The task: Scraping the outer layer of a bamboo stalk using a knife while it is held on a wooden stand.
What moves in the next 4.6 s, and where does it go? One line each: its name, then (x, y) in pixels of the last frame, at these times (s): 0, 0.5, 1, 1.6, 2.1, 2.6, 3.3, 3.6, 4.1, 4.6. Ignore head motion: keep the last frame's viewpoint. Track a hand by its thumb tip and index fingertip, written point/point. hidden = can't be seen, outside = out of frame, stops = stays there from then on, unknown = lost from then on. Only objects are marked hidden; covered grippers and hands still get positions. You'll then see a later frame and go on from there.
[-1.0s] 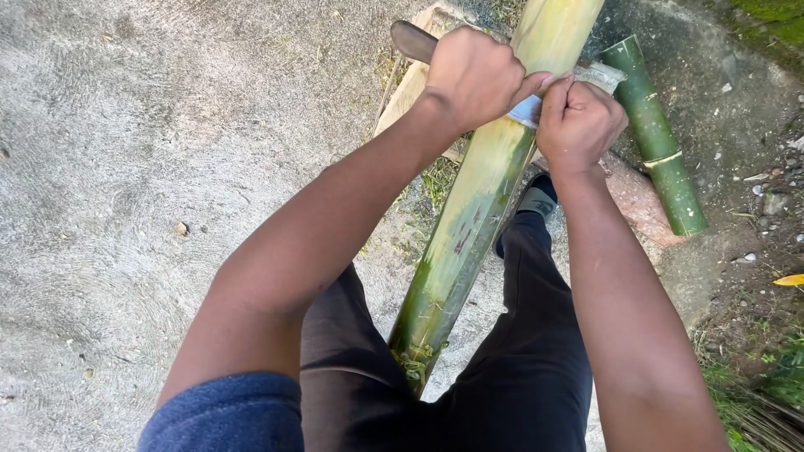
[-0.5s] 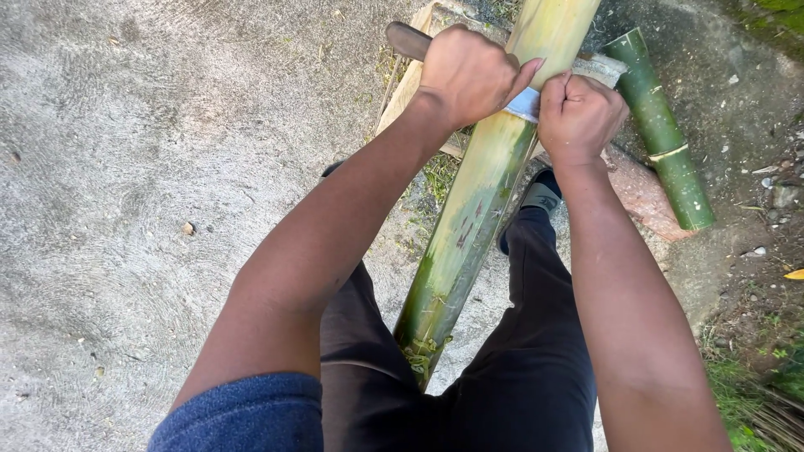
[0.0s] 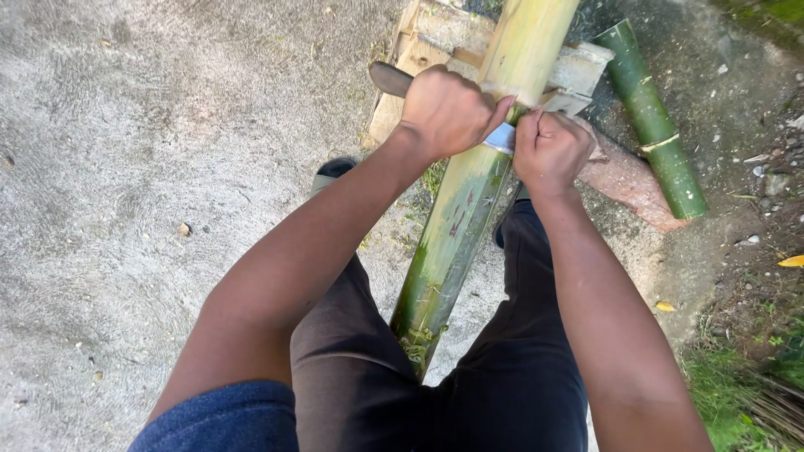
knife with dark wooden handle: (498, 136) (510, 87) (508, 103) (501, 117) (492, 145) (463, 198) (437, 276) (474, 174) (503, 73) (503, 76)
left hand: (513, 100)/(468, 122) (524, 49)/(476, 77) (520, 62)/(475, 91) (511, 84)/(468, 111) (500, 111)/(458, 135) (470, 173)/(436, 191) (441, 250)/(409, 259) (480, 147)/(440, 168) (522, 28)/(482, 51) (516, 33)/(475, 59)
right hand: (536, 103)/(533, 129) (559, 54)/(550, 89) (552, 69)/(547, 103) (541, 89)/(538, 119) (529, 119)/(528, 144) (498, 176)/(499, 196) (469, 251)/(470, 273) (504, 148)/(505, 179) (549, 38)/(536, 75) (541, 47)/(532, 75)

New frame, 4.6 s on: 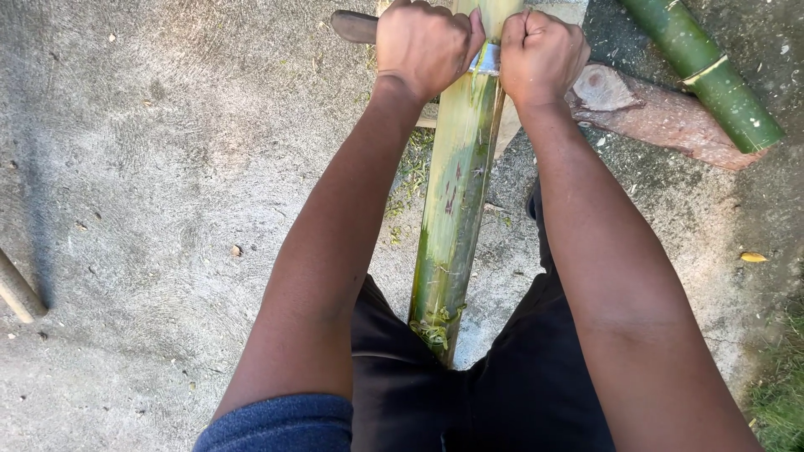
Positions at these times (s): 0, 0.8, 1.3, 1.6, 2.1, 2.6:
knife with dark wooden handle: (482, 58) (480, 57) (475, 99) (452, 194) (469, 107) (476, 97)
left hand: (479, 11)/(445, 50) (478, 10)/(445, 55) (473, 53)/(442, 92) (449, 165)/(420, 193) (468, 71)/(434, 108) (474, 56)/(443, 88)
right hand: (521, 14)/(520, 46) (519, 16)/(519, 46) (518, 54)/(512, 87) (488, 154)/(486, 184) (513, 61)/(507, 102) (518, 50)/(520, 87)

